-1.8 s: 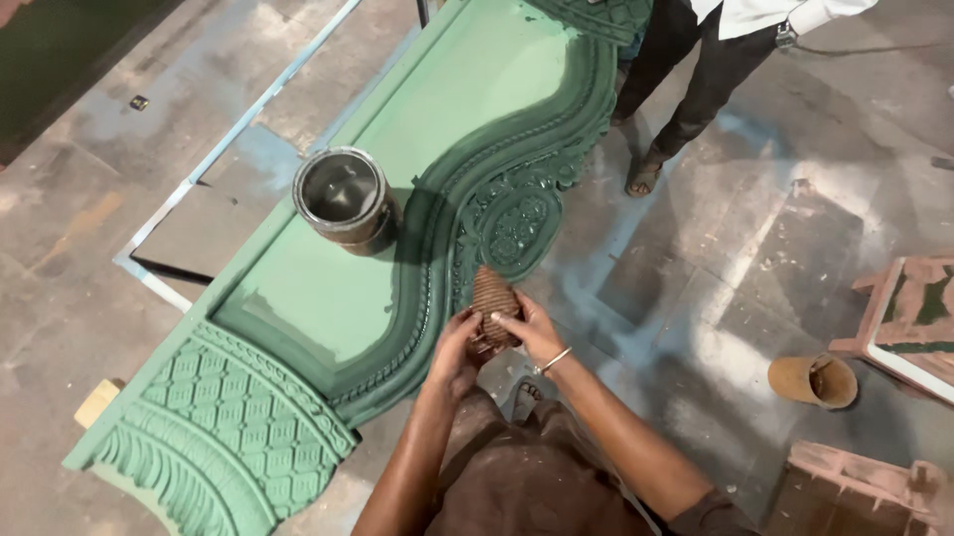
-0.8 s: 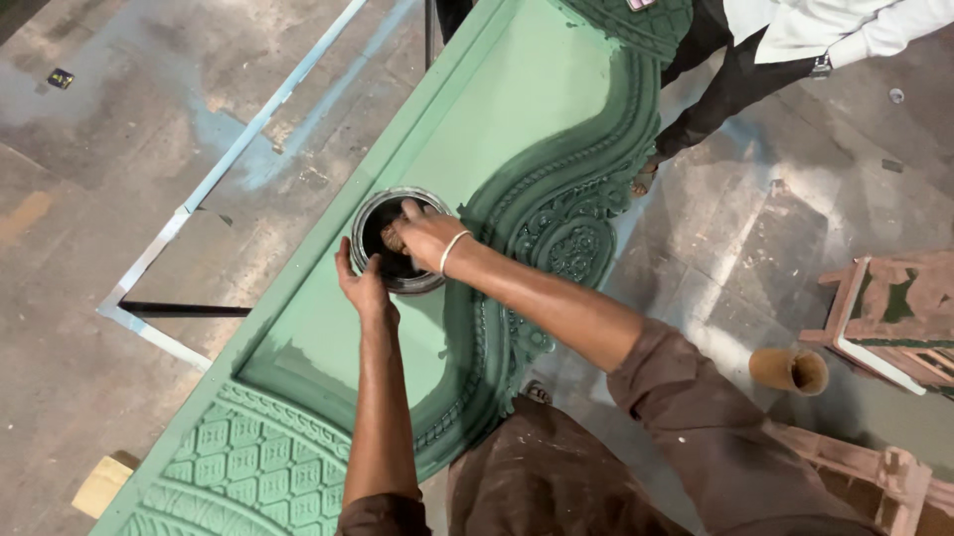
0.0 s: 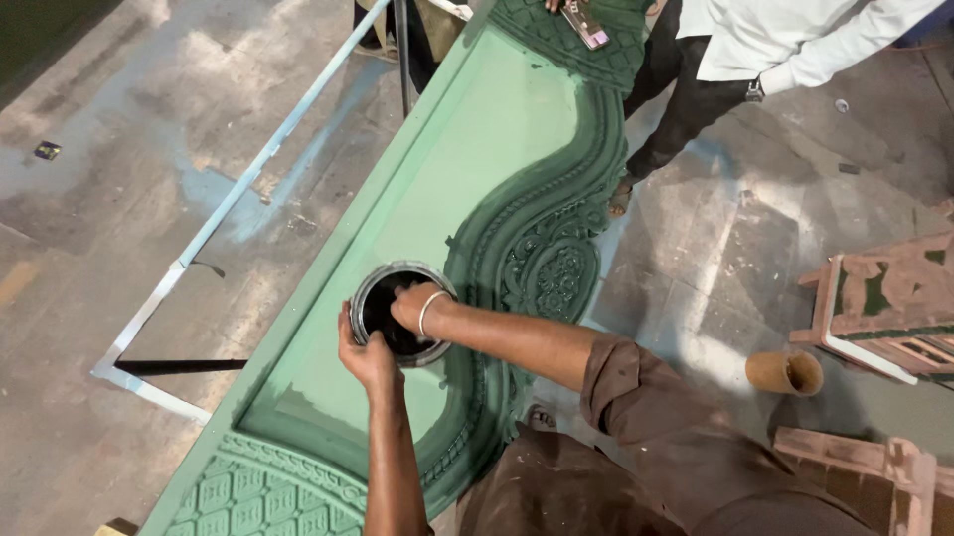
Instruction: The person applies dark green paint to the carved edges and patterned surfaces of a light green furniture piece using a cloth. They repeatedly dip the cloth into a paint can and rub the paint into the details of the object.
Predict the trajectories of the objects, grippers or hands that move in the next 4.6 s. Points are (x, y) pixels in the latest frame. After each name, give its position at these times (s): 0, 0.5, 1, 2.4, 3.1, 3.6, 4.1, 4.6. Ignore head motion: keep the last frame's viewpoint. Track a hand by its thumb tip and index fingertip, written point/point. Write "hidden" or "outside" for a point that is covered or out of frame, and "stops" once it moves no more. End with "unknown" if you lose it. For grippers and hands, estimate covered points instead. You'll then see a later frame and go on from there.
brown striped cloth: (400, 302) (398, 309) (396, 315) (380, 310) (425, 311) (473, 323) (448, 431) (325, 458)
open metal paint can: (404, 314) (404, 316) (402, 331) (370, 330) (400, 323) stops
left hand: (378, 335)/(345, 299) (382, 332)/(350, 298) (382, 342)/(346, 309) (366, 353)/(316, 334) (381, 349)/(341, 317) (390, 345)/(340, 325) (316, 440)/(300, 428) (264, 493)/(232, 479)
right hand: (412, 316)/(411, 311) (408, 326)/(402, 320) (399, 330)/(405, 301) (398, 320)/(388, 308) (413, 328)/(416, 311) (466, 308)/(458, 290) (451, 434)/(431, 411) (325, 469)/(310, 448)

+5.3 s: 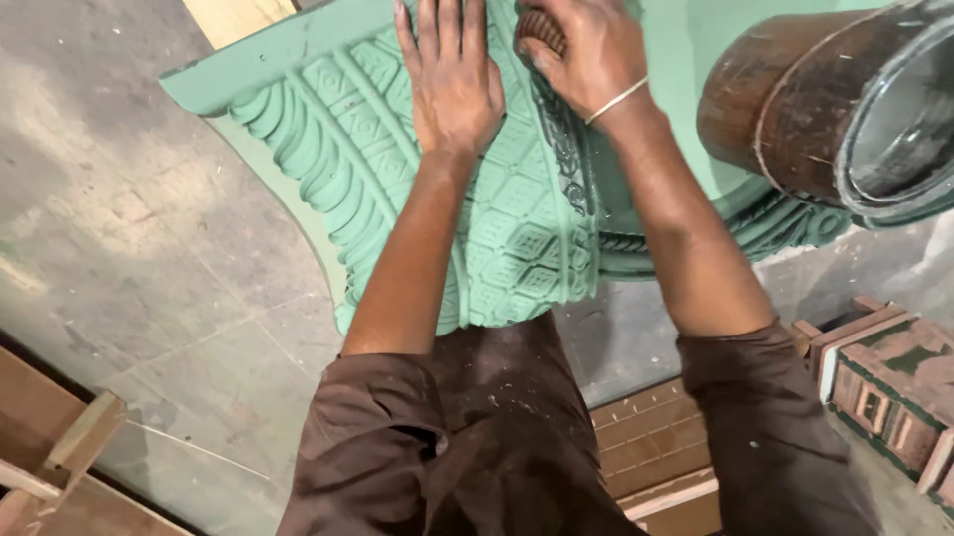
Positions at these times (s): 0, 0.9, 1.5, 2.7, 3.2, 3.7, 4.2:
brown striped cloth: (540, 33) outside (528, 32) (616, 198) (564, 16) outside (625, 208)
left hand: (483, 57)/outside (484, 49)/outside (484, 50)/outside (486, 44)/outside (484, 41)/outside (494, 48)/outside (520, 43)/outside
right hand: (526, 50)/(530, 10) (524, 23)/outside (527, 41)/outside (625, 223)/(609, 194) (585, 29)/(566, 7) outside (629, 230)/(615, 206)

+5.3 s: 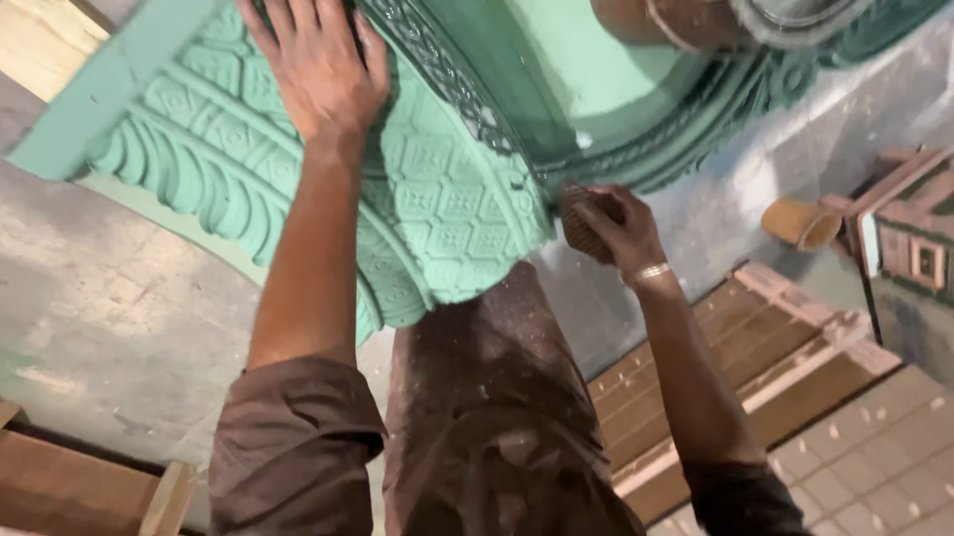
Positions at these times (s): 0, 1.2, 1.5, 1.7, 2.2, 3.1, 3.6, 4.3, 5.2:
brown striped cloth: (587, 220) (593, 197) (625, 193) (649, 188) (614, 196) (733, 93) (718, 160) outside (872, 33)
left hand: (353, 31)/outside (377, 22)/outside unknown
right hand: (560, 206)/(568, 182) (601, 209)/(602, 180) (637, 196)/(623, 185) (648, 190)/(634, 178) (619, 228)/(609, 195) (717, 139)/(734, 91) (750, 156)/(715, 114) outside (929, 0)/outside

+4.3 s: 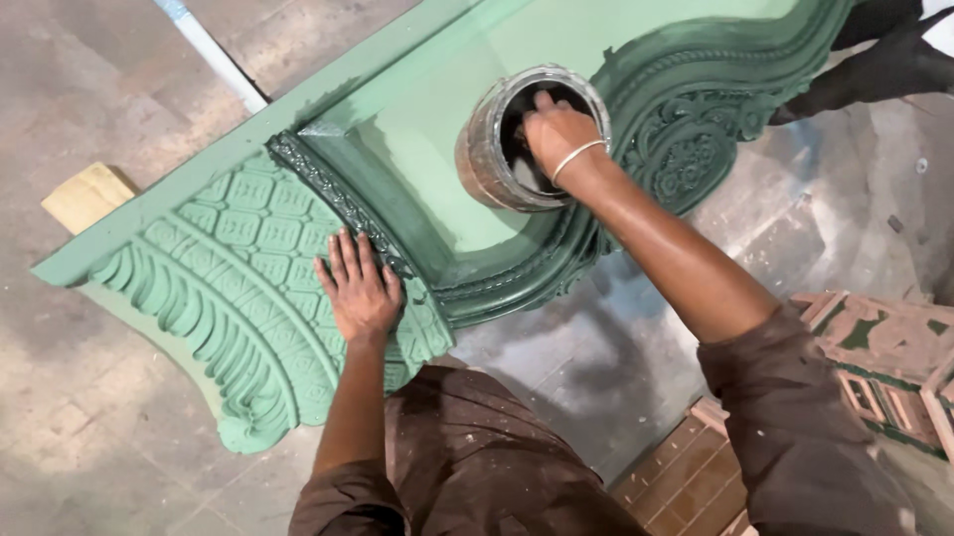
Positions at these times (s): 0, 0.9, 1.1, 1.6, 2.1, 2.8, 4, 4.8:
brown striped cloth: (528, 131) (604, 198) (518, 265) (436, 289) (424, 278) (425, 303) (433, 309) (431, 314)
left hand: (386, 269)/(358, 235) (380, 267)/(349, 231) (351, 262)/(330, 223) (356, 254)/(336, 215) stops
right hand: (538, 141)/(535, 135) (621, 180)/(603, 179) (537, 253)/(523, 241) (423, 292)/(437, 274) (421, 291)/(435, 273) (421, 316)/(427, 296) (425, 314)/(437, 302) (419, 319)/(428, 305)

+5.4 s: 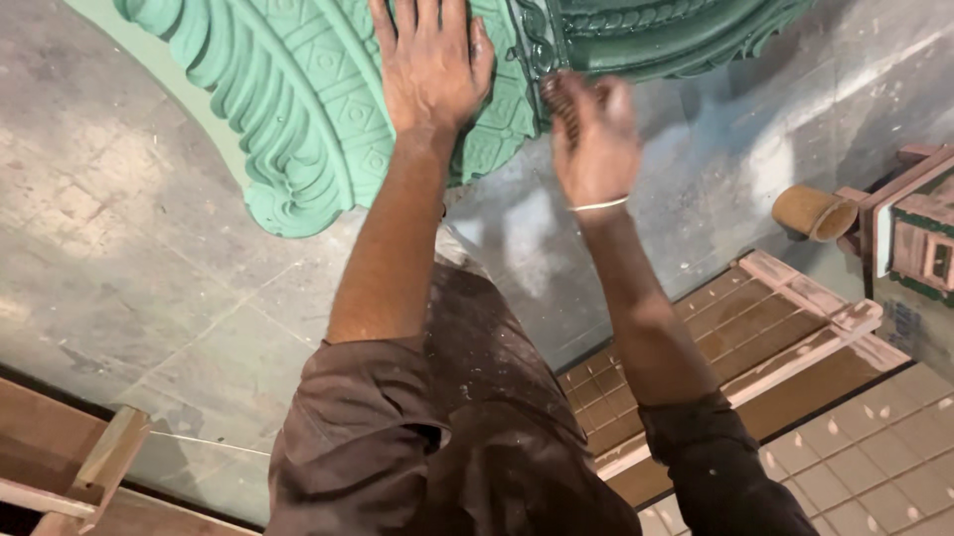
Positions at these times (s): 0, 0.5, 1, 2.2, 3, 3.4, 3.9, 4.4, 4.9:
brown striped cloth: (565, 103) (574, 131) (582, 93) hidden outside outside outside outside outside
left hand: (480, 26)/outside (482, 26)/outside (487, 28)/outside (496, 64)/outside (510, 54)/outside outside outside outside outside
right hand: (566, 126)/(580, 78) (561, 130)/(569, 85) (592, 99)/(623, 62) outside outside outside outside outside outside

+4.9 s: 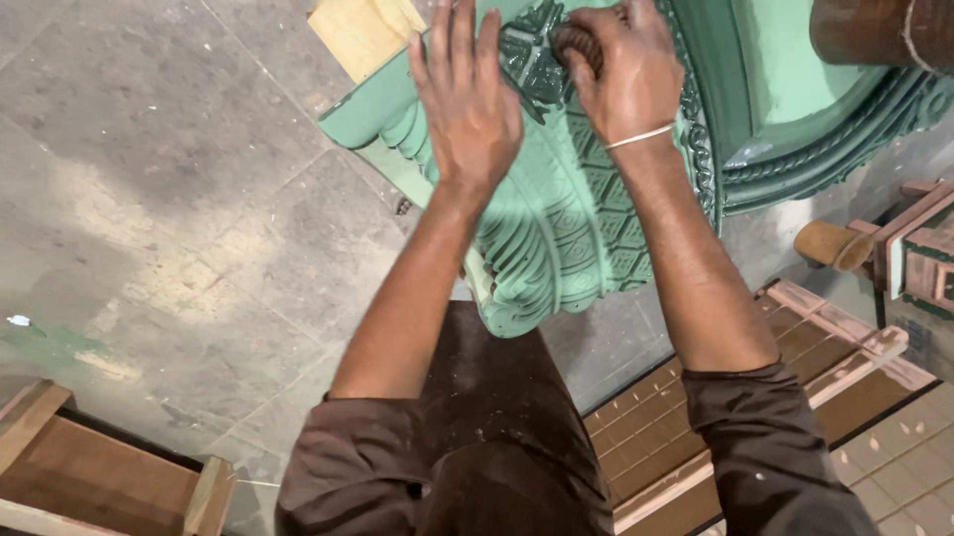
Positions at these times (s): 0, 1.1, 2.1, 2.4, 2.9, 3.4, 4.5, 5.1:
brown striped cloth: (577, 46) (540, 21) outside outside (604, 54) (626, 7) outside outside
left hand: (497, 79)/(488, 8) (509, 83)/(486, 1) (515, 77)/outside (515, 79)/outside (514, 74)/outside (516, 72)/outside (533, 83)/(511, 20) (811, 41)/outside
right hand: (569, 69)/(571, 29) (551, 24)/(543, 2) unknown

